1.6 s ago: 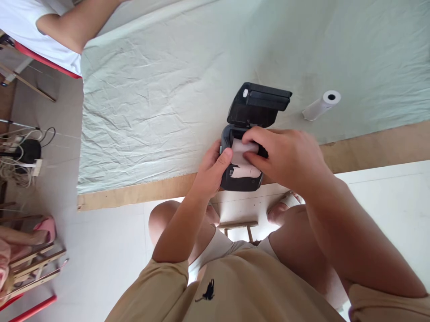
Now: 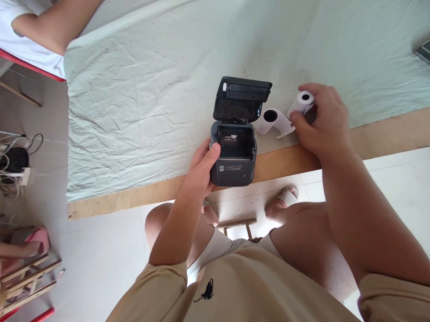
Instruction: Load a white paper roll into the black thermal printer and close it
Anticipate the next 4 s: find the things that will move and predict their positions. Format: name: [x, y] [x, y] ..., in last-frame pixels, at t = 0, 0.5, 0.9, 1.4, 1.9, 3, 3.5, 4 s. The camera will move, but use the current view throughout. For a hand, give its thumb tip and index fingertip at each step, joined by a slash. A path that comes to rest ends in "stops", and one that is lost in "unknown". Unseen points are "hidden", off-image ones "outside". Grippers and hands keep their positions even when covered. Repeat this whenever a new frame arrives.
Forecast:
white paper roll with narrow core: [300, 105] [239, 137] [230, 148] [237, 168] [235, 168] [241, 155] [278, 125] [309, 100]
left hand: [220, 138]/[227, 143] [221, 138]/[228, 143] [232, 151]/[221, 129] [238, 165]/[220, 128] [213, 137]/[225, 136] [218, 139]/[230, 138] [216, 136]/[224, 137] [215, 136]/[225, 138]
right hand: [292, 115]/[293, 91] [242, 139]/[233, 138] [235, 162]/[238, 172] [257, 141]/[266, 143] [241, 156]/[268, 153] [247, 154]/[237, 140] unknown

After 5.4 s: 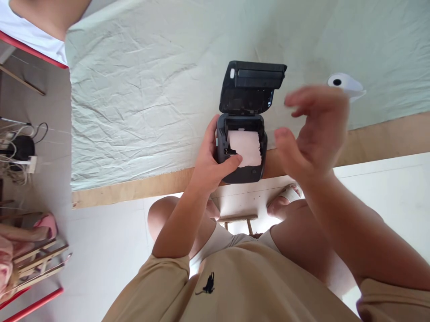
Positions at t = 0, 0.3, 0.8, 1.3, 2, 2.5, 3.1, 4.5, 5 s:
thin white paper roll with wide core: [245, 143] [249, 161] [243, 161] [245, 159] [247, 157] [248, 158] [248, 160] [242, 163] [245, 148]
left hand: [245, 153]/[223, 115] [246, 156]/[223, 117] [237, 139]/[231, 126] [235, 134]/[234, 130] [237, 132]/[241, 136] [241, 136]/[245, 142] [240, 134]/[245, 136] [213, 130]/[229, 137] [228, 146]/[241, 128]
right hand: [271, 135]/[265, 114] [280, 126]/[280, 92] [245, 146]/[243, 115] [243, 143]/[244, 114] [249, 141]/[248, 113] [250, 138]/[249, 115] [250, 141]/[248, 116] [249, 157]/[255, 121] [256, 141]/[253, 142]

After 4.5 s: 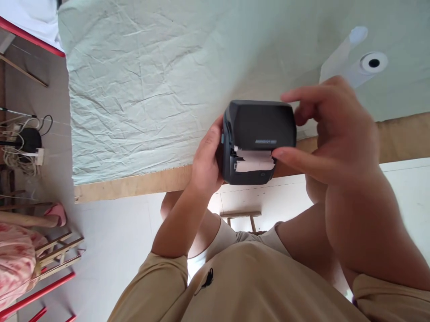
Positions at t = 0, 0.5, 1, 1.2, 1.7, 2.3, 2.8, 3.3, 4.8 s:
thin white paper roll with wide core: [254, 159] [256, 142] [351, 79] [312, 102] [297, 104] stops
white paper roll with narrow core: [356, 73] [356, 73] [356, 73] [356, 73] [356, 73] [356, 83] [360, 83] [266, 124] [254, 161]
left hand: [221, 121]/[239, 130] [238, 140]/[252, 119] [232, 133]/[240, 114] [232, 132]/[239, 113] [232, 135]/[239, 116] [232, 133]/[241, 115] [231, 133]/[238, 113] [230, 136]/[239, 116] [240, 128]/[244, 115]
right hand: [263, 153]/[271, 110] [269, 134]/[265, 136] [312, 101]/[309, 84] [283, 112]/[293, 103] [357, 86]/[384, 34] [330, 100]/[353, 50] [327, 103]/[343, 61] [278, 126]/[254, 132] [258, 141]/[296, 146]

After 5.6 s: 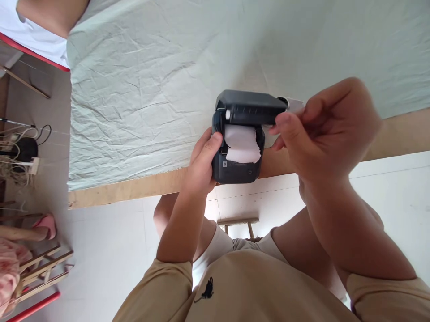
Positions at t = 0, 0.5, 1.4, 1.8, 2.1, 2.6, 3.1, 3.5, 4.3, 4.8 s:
thin white paper roll with wide core: [284, 103] [284, 103] [284, 103] [315, 92] [247, 129] [241, 141] [247, 161] [241, 161] [240, 155] [246, 143]
white paper roll with narrow core: [241, 139] [250, 148] [334, 86] stops
left hand: [209, 122]/[228, 132] [223, 128]/[238, 136] [210, 126]/[230, 133] [211, 125]/[228, 133] [219, 124]/[233, 133] [236, 141]/[219, 111] [238, 156]/[218, 112] [231, 130]/[232, 128] [204, 117]/[226, 130] [225, 123]/[237, 130]
right hand: [266, 119]/[291, 132] [255, 150]/[248, 139] [274, 113]/[279, 85] [288, 114]/[304, 85] [250, 133]/[241, 128] [263, 139]/[256, 150] [263, 131]/[258, 102] [236, 147]/[237, 113] [250, 140]/[260, 111] [245, 135]/[248, 133]

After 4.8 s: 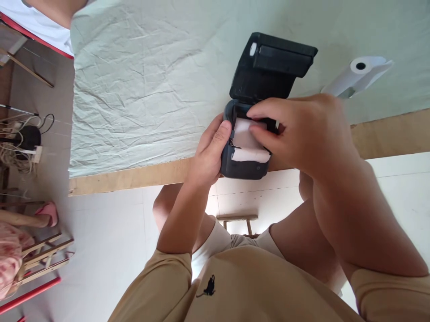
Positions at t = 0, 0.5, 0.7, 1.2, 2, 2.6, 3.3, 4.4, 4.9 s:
black thermal printer: [250, 127] [247, 126] [247, 126] [246, 127] [247, 127] [246, 127] [244, 135] [246, 127] [252, 127]
thin white paper roll with wide core: [250, 134] [344, 70] [307, 91] [298, 92] stops
white paper roll with narrow core: [346, 78] [346, 78] [346, 78] [346, 78] [255, 118] [248, 135] [245, 155] [246, 129] [256, 138]
left hand: [231, 109]/[242, 120] [222, 108]/[234, 121] [219, 109]/[233, 121] [219, 108]/[236, 120] [233, 114]/[242, 119] [245, 141]/[227, 104] [238, 125]/[237, 120] [210, 106]/[235, 123] [233, 118]/[244, 127]
right hand: [250, 126]/[252, 125] [307, 82]/[317, 71] [274, 101]/[295, 97] [338, 82]/[366, 23] [252, 120]/[249, 112] [272, 118]/[272, 128] [253, 132]/[289, 136] [280, 110]/[306, 124] [262, 141]/[252, 124]

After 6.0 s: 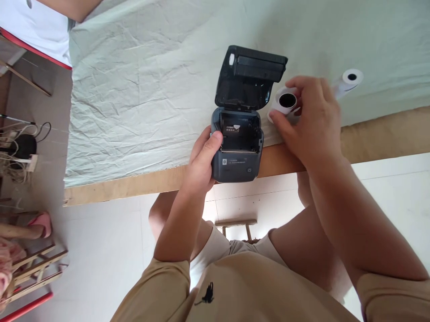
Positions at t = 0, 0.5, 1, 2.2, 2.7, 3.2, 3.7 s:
thin white paper roll with wide core: [284, 105] [277, 114] [279, 113] [239, 133] [238, 142] [239, 159] [237, 160]
left hand: [209, 125]/[230, 134] [210, 126]/[231, 131] [209, 126]/[232, 133] [223, 126]/[231, 129] [237, 146]/[225, 116] [241, 156]/[223, 117] [231, 132]/[229, 123]
right hand: [270, 120]/[281, 90] [270, 128]/[268, 104] [274, 127]/[268, 96] [249, 128]/[242, 134] [262, 141]/[255, 138] [254, 139]/[251, 108] [243, 146]/[241, 111]

